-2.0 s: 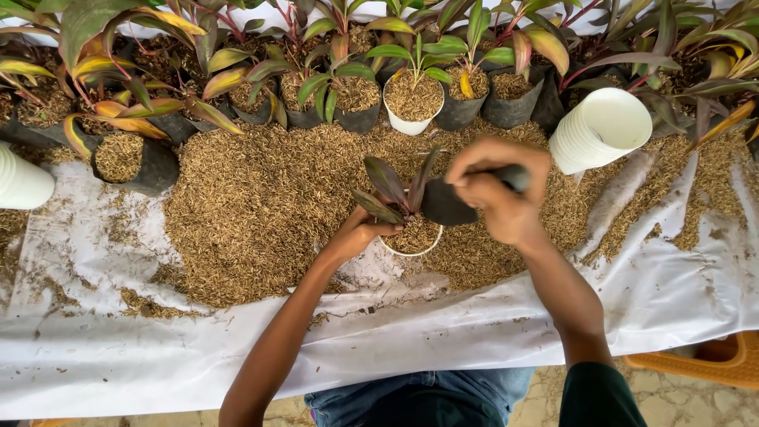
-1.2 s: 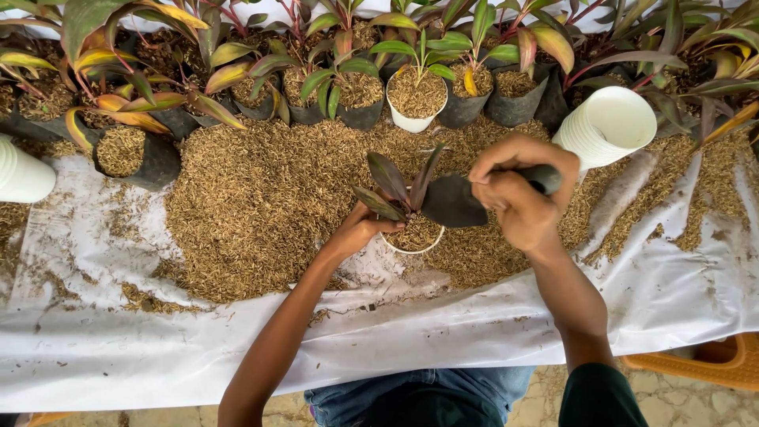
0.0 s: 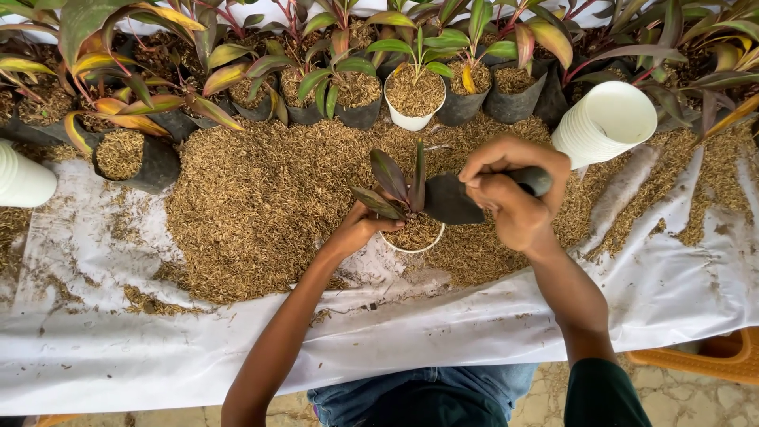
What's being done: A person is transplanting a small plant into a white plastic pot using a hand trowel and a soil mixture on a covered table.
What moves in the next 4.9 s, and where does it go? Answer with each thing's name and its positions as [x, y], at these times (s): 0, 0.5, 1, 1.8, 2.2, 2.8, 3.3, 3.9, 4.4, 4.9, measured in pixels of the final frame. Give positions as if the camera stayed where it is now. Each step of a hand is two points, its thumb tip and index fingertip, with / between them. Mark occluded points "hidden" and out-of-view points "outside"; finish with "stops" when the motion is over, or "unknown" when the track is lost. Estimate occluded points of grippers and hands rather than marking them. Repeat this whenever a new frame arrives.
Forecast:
black hand trowel: [468, 196] [471, 198] [455, 199] [461, 198] [460, 202] [453, 205] [452, 203] [457, 206] [447, 206] [451, 208]
right hand: [480, 178]/[463, 179] [473, 178]/[459, 184] [455, 183]/[450, 189] [464, 175]/[455, 179] [464, 182]/[450, 190] [450, 185]/[437, 193] [457, 183]/[442, 191] [469, 186]/[454, 187] [452, 178]/[436, 177] [455, 171]/[434, 168]

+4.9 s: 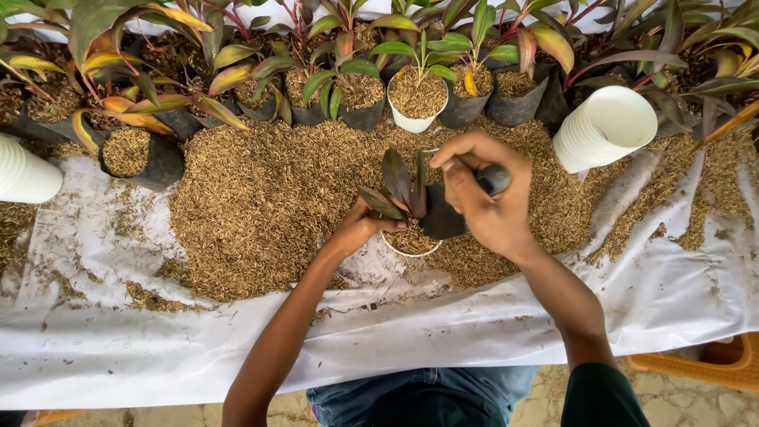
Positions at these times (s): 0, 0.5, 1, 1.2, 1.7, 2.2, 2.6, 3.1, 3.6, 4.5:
black hand trowel: [452, 208] [465, 197] [466, 200] [458, 200] [477, 198] [514, 130] [510, 142] [462, 143] [400, 151] [458, 149]
small purple-leaved plant: [402, 198] [405, 198] [405, 201] [404, 199] [406, 199] [412, 202] [414, 204] [423, 201] [420, 204] [417, 200]
left hand: [392, 231]/[404, 210] [396, 232]/[407, 208] [395, 231]/[407, 210] [389, 226]/[402, 207] [399, 221]/[410, 197] [404, 217]/[412, 198] [393, 214]/[406, 189] [435, 271]/[426, 198] [428, 267]/[421, 205] [429, 253]/[413, 203]
right hand: [456, 171]/[435, 168] [483, 157]/[464, 150] [478, 157]/[458, 154] [455, 159]/[439, 163] [499, 186]/[490, 172] [546, 113]/[541, 111] [543, 144]/[533, 134] [498, 149]/[487, 138] [426, 168]/[411, 156] [510, 143]/[482, 137]

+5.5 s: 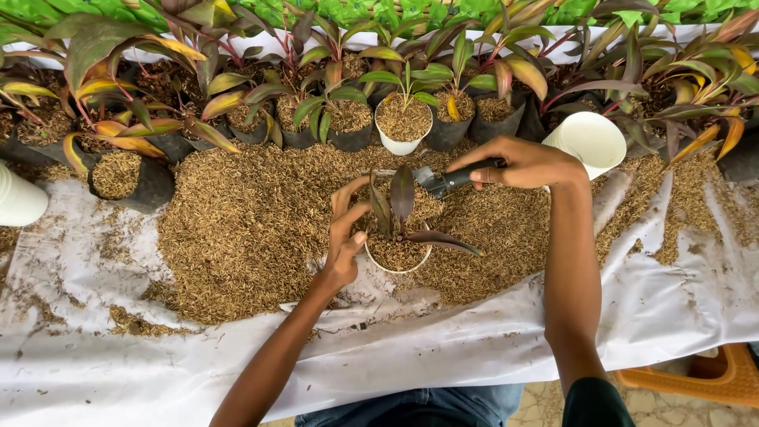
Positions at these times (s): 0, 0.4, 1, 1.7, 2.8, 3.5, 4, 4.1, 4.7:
black hand trowel: [429, 184] [428, 182] [427, 179] [454, 170] [456, 237] [455, 239] [439, 245] stops
small purple-leaved plant: [402, 222] [405, 221] [404, 221] [407, 218] [399, 214] [389, 211] [390, 213] [391, 214] [392, 220]
left hand: [365, 236]/[386, 212] [401, 260]/[395, 232] [398, 251]/[389, 231] [412, 252]/[404, 231] [404, 235]/[407, 218] [400, 231]/[402, 226] [404, 235]/[409, 228] [404, 239]/[410, 230] [366, 280]/[399, 220]
right hand: [478, 180]/[449, 173] [477, 176]/[448, 171] [475, 174]/[448, 167] [505, 162]/[477, 156] [488, 203]/[481, 217] [486, 202]/[474, 213] [467, 215]/[461, 227] [465, 216]/[459, 228] [474, 213]/[470, 230]

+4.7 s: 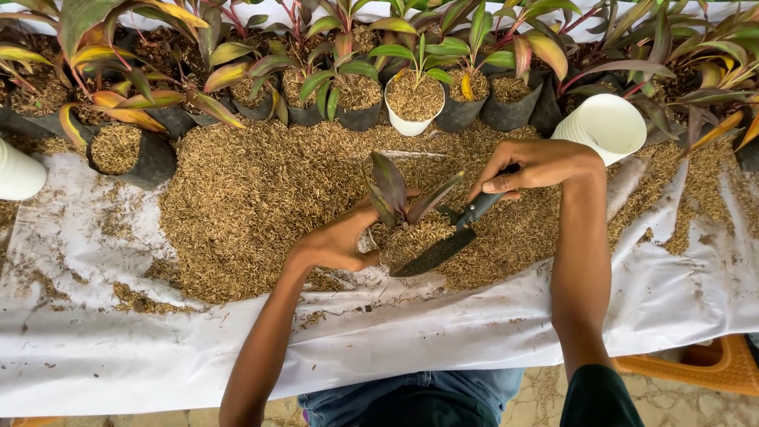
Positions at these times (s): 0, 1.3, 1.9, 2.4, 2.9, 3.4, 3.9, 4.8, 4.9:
black hand trowel: [449, 231] [467, 224] [471, 232] [465, 224] [464, 226] [453, 221] [455, 223] [445, 180] [440, 182]
left hand: [373, 261]/[407, 200] [399, 248]/[414, 229] [408, 233]/[418, 212] [410, 229]/[427, 203] [404, 233]/[425, 201] [409, 250]/[424, 210] [407, 251]/[427, 205] [401, 225]/[409, 206] [401, 226]/[410, 201]
right hand: [485, 195]/[480, 212] [503, 182]/[491, 196] [500, 188]/[483, 198] [497, 185]/[481, 191] [490, 187]/[472, 191] [487, 186]/[471, 189] [489, 187]/[474, 189] [501, 157]/[478, 158] [494, 160]/[471, 160]

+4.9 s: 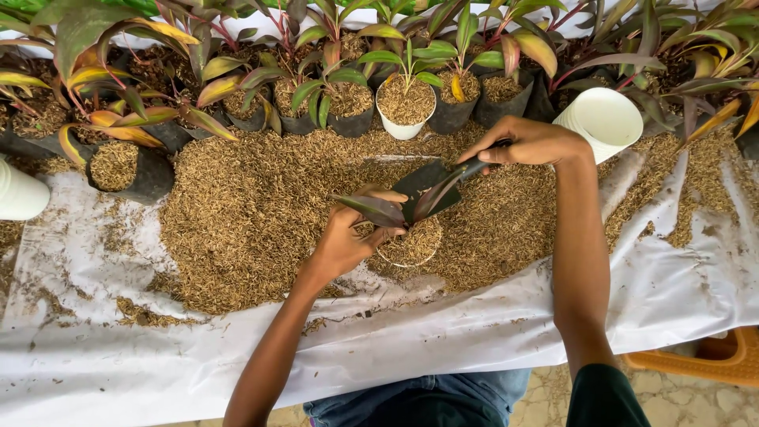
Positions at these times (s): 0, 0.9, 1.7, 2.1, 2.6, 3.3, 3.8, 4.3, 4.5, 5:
black hand trowel: [435, 185] [415, 185] [405, 182] [404, 182] [401, 183] [410, 184] stops
left hand: [395, 231]/[403, 206] [390, 219]/[370, 170] [385, 214]/[365, 167] [386, 214]/[359, 159] [396, 225]/[343, 145] [405, 223]/[316, 136] [403, 222]/[373, 154] [391, 217]/[389, 208] [391, 215]/[390, 212] [390, 219]/[397, 207]
right hand: [487, 161]/[465, 162] [465, 163]/[442, 162] [463, 173]/[426, 167] [463, 175]/[426, 169] [459, 173]/[427, 168] [468, 171]/[439, 167] [469, 174]/[437, 173] [466, 175]/[437, 174] [468, 174]/[440, 173] [470, 171]/[441, 169]

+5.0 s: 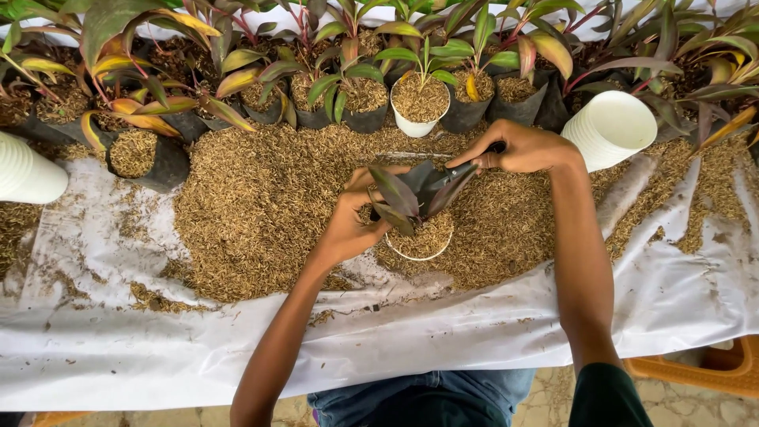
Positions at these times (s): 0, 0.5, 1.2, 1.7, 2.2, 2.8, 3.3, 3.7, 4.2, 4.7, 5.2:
black hand trowel: [427, 181] [425, 181] [431, 180] [451, 155] [481, 148] [422, 149] [405, 156] [398, 160] [396, 165] [398, 169] [390, 166]
left hand: [403, 214]/[410, 202] [412, 212]/[414, 183] [407, 213]/[406, 192] [407, 221]/[402, 181] [411, 217]/[409, 185] [386, 198]/[371, 166] [347, 168]/[344, 143] [347, 180]/[345, 145] [350, 186]/[345, 143] [350, 177]/[345, 135] [346, 200]/[358, 144]
right hand: [482, 170]/[454, 168] [478, 170]/[451, 167] [477, 170]/[446, 160] [509, 157]/[477, 136] [515, 157]/[508, 146] [450, 163]/[450, 151] [433, 164]/[428, 153] [427, 174]/[423, 162] [421, 178]/[418, 165] [419, 182]/[415, 171] [416, 179]/[408, 167]

